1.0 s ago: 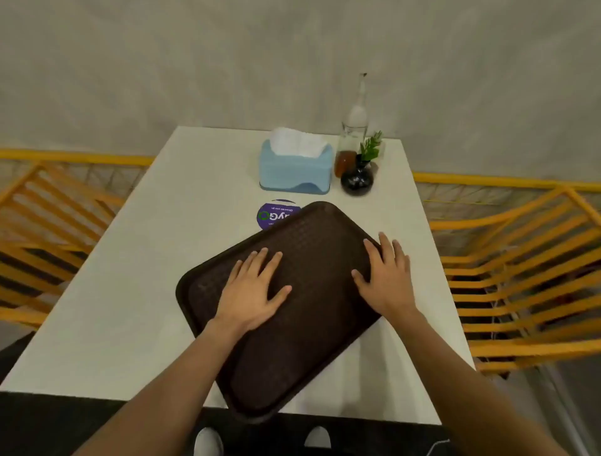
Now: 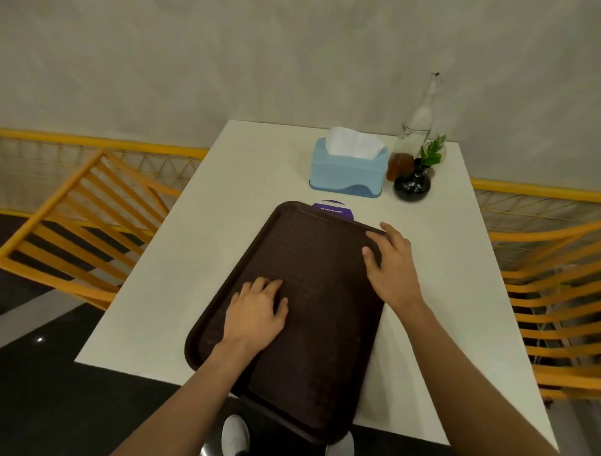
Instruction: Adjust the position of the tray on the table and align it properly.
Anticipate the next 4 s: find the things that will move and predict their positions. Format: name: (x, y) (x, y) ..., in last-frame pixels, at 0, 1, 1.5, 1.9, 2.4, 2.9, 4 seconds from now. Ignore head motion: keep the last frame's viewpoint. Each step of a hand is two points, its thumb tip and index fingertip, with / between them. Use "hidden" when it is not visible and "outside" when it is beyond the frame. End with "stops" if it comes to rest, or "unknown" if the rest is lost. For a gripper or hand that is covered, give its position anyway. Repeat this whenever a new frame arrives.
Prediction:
dark brown plastic tray: (299, 308) (267, 289) (235, 269) (218, 264) (219, 271) (220, 266) (220, 263)
left hand: (286, 298)/(279, 279) (202, 273)/(204, 244) (169, 263)/(167, 236) (152, 255)/(152, 230) (153, 262)/(154, 237) (154, 257)/(155, 234) (159, 252)/(157, 229)
right hand: (369, 249)/(370, 234) (334, 291)/(347, 276) (295, 259)/(307, 244) (275, 256)/(288, 242) (271, 284)/(294, 265) (273, 277)/(290, 255) (273, 269)/(290, 249)

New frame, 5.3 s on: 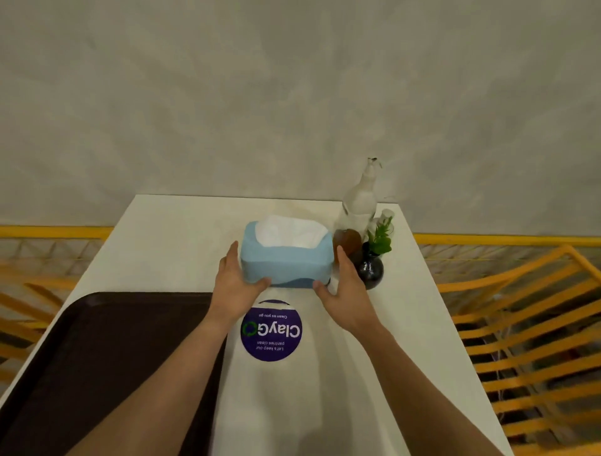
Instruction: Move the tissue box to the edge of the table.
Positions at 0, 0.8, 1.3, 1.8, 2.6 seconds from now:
light blue tissue box: (287, 254) (275, 246) (186, 226) (149, 213) (160, 198)
left hand: (274, 279)/(237, 244) (253, 271)/(237, 249) (153, 248)/(141, 226) (112, 233)/(105, 216) (130, 222)/(116, 199)
right hand: (313, 279)/(334, 240) (302, 274)/(313, 250) (213, 253)/(227, 232) (170, 234)/(189, 216) (175, 217)/(192, 202)

